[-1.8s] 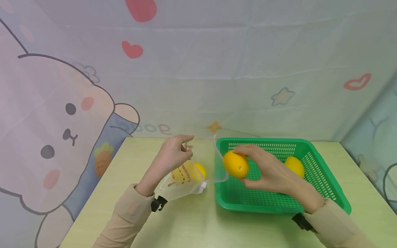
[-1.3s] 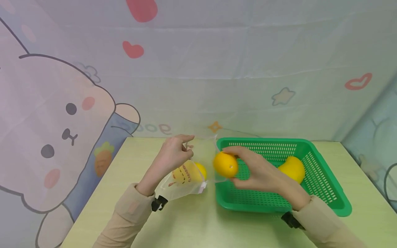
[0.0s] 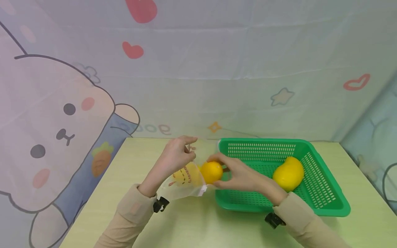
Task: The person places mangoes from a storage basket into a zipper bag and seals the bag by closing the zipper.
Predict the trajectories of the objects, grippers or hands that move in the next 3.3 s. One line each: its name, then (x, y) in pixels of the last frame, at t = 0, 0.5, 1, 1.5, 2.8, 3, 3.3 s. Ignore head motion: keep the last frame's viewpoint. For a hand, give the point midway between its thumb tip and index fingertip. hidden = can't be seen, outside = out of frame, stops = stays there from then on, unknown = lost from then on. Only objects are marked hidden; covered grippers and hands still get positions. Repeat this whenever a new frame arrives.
small orange-yellow mango: (211, 172) (212, 175) (211, 177) (206, 182) (182, 187) stops
right hand: (208, 170) (208, 173) (208, 175) (209, 174) (235, 168) (239, 168) (244, 167)

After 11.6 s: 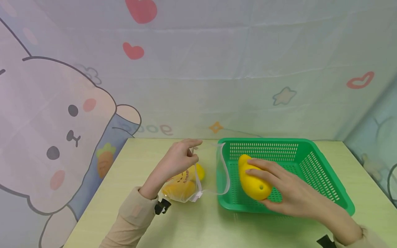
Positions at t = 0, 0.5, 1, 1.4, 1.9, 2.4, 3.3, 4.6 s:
large yellow mango: (254, 178) (246, 181) (236, 179) (231, 177) (226, 171) (218, 167) (210, 168) (207, 167)
right hand: (248, 182) (241, 185) (234, 183) (229, 180) (225, 172) (219, 168) (214, 166) (208, 167)

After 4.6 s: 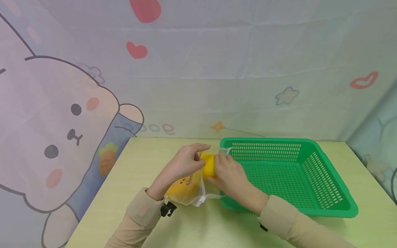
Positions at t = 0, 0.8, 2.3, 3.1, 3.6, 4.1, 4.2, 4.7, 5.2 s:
small orange-yellow mango: (182, 191) (182, 191) (182, 191) (182, 191) (182, 191) (182, 191) (182, 191) (174, 187) (175, 184)
large yellow mango: (209, 167) (205, 178) (205, 178) (205, 178) (205, 178) (205, 178) (205, 178) (204, 177) (202, 175)
left hand: (205, 152) (207, 154) (200, 157) (191, 185) (193, 200) (197, 201) (196, 200) (191, 197) (182, 193)
right hand: (210, 167) (229, 157) (225, 151) stops

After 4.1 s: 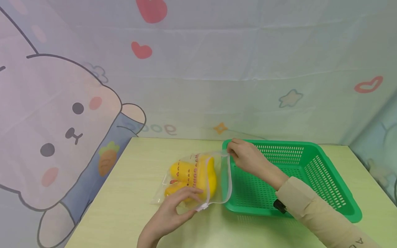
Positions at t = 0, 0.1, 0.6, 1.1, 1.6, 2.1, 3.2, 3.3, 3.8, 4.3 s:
clear printed zipper bag: (195, 180) (195, 180) (195, 179) (195, 177) (194, 175) (192, 175) (187, 173) stops
small orange-yellow mango: (179, 190) (179, 190) (178, 188) (178, 185) (176, 182) (174, 181) (171, 179) (171, 179) hidden hidden
large yellow mango: (207, 179) (207, 179) (206, 178) (204, 176) (202, 176) (199, 177) (192, 176) (191, 176) stops
left hand: (199, 202) (198, 202) (193, 198) (184, 193) (174, 189) (166, 185) (152, 175) (151, 174) (147, 169) (145, 167)
right hand: (227, 152) (227, 152) (227, 151) (228, 153) (227, 155) (227, 158) (221, 165) (221, 166) (218, 171) (217, 173)

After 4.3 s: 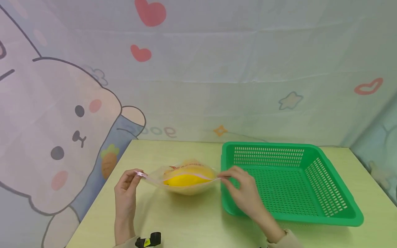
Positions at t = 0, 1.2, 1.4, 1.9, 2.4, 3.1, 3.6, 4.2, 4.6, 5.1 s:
large yellow mango: (188, 180) (186, 181) (187, 182) (188, 183) (188, 184) (184, 184) (180, 186) (176, 187) hidden hidden
right hand: (216, 175) (217, 174) (217, 174) (220, 174) (216, 176) (197, 176) (185, 175) (169, 174) (156, 171) (147, 169)

